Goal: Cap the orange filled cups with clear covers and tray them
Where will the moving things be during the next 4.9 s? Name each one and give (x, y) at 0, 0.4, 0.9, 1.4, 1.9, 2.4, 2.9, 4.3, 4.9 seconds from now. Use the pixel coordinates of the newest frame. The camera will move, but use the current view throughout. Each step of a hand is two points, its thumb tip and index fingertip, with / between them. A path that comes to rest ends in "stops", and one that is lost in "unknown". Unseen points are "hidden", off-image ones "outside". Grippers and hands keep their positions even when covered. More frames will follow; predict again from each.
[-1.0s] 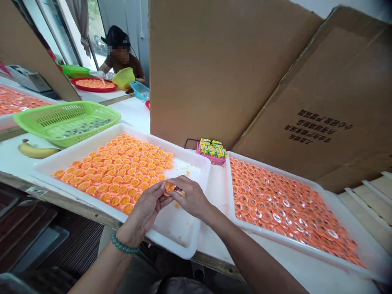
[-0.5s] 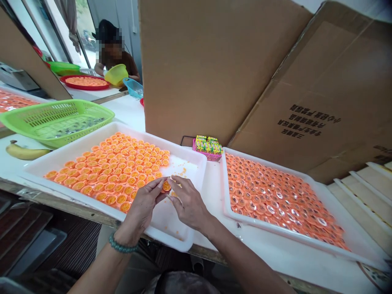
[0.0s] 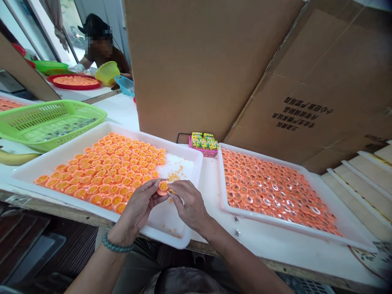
orange filled cup: (163, 188) (169, 193) (170, 193) (169, 193) (170, 193) (169, 195) (170, 194) (168, 197) (171, 197)
clear plastic cover: (236, 219) (236, 219) (236, 219) (236, 219) (234, 223) (220, 213) (183, 197) (160, 195) (164, 195)
left hand: (163, 183)/(165, 180) (171, 186)/(169, 187) (171, 186)/(169, 186) (171, 186)/(169, 186) (171, 187)/(169, 187) (173, 188)/(171, 187) (173, 189)/(173, 187) (178, 202)/(177, 196) (177, 199)/(176, 194)
right hand: (173, 194)/(166, 186) (206, 214)/(200, 210) (234, 224)/(231, 226) (231, 223)/(225, 218) (225, 223)/(224, 219) (210, 213)/(211, 210) (192, 195)/(191, 193) (171, 194)/(173, 195) (177, 194)/(175, 193)

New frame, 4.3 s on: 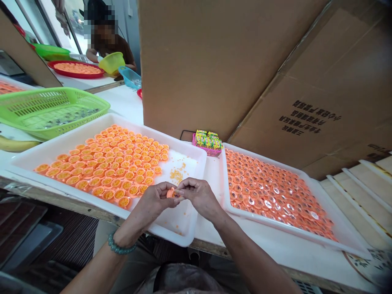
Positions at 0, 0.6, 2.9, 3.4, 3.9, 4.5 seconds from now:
orange filled cup: hidden hidden hidden hidden (160, 169) (169, 183)
right hand: (176, 191)/(177, 192) (182, 191)/(180, 191) (305, 222)/(304, 221) (186, 177)/(182, 171) (159, 174)/(158, 169) (176, 184)/(168, 180)

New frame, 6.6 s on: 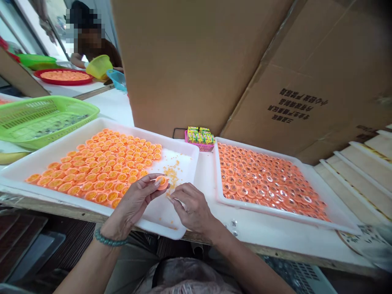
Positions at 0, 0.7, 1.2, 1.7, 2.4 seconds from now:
clear plastic cover: (234, 223) (223, 221) (214, 221) (205, 221) (189, 193)
thin metal pick: (170, 197) hidden hidden hidden (165, 180)
left hand: (161, 181)/(162, 177) (169, 185)/(167, 183) (167, 185)/(165, 182) (167, 184)/(165, 182) (164, 182)/(166, 181)
right hand: (174, 199)/(169, 200) (223, 224)/(221, 216) (209, 227)/(207, 232) (205, 229)/(203, 220) (188, 194)/(187, 187)

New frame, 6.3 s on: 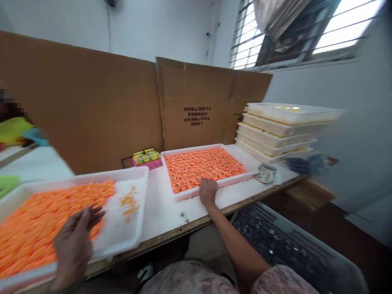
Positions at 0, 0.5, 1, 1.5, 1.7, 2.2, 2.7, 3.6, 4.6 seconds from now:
orange filled cup: hidden hidden (95, 230) (111, 214) (110, 211) (106, 209) (111, 207) (119, 209) (122, 210)
clear plastic cover: (183, 215) (183, 215) (183, 215) (183, 215) hidden hidden hidden (176, 218) (146, 207)
right hand: (203, 182)/(202, 181) (201, 183)/(202, 186) (201, 182)/(203, 186) (199, 181)/(199, 178) (166, 188)/(163, 182) (123, 206)/(111, 206) (119, 205)/(108, 202) (176, 220)/(175, 217) (144, 206)/(149, 201)

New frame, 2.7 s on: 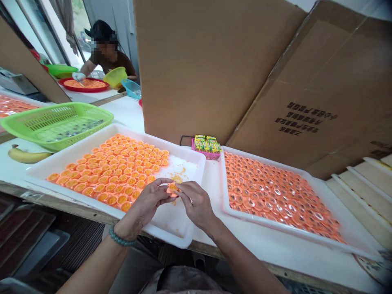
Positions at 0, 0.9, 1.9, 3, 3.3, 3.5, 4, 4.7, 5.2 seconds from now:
orange filled cup: (173, 189) (177, 195) (180, 198) (179, 196) (178, 197) (178, 196) (181, 199) stops
clear plastic cover: hidden (218, 231) (205, 211) (186, 194) (180, 196) (178, 196) (181, 198) stops
left hand: (174, 192)/(173, 182) (182, 194)/(177, 189) (186, 204)/(183, 194) (185, 202)/(184, 192) (186, 202)/(186, 192) (185, 202)/(187, 191) (187, 205)/(189, 191) (188, 203)/(191, 193) (189, 204)/(186, 187)
right hand: (180, 192)/(172, 184) (218, 233)/(218, 230) (204, 210)/(208, 205) (187, 193)/(184, 189) (182, 195)/(179, 190) (181, 195)/(178, 189) (183, 196)/(183, 194) (184, 199)/(184, 197) (188, 197)/(186, 195)

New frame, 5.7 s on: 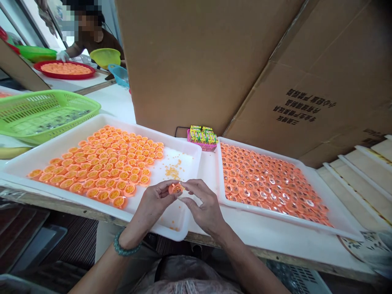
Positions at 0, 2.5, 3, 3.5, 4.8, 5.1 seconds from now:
orange filled cup: (176, 189) (252, 190) hidden hidden hidden hidden
orange filled cup: hidden hidden hidden hidden (161, 172) (166, 178)
clear plastic cover: (176, 188) (252, 189) hidden hidden hidden hidden
thin metal pick: hidden hidden hidden (167, 174) (150, 168) (158, 170)
right hand: (183, 197)/(180, 184) (255, 188)/(251, 189) unknown

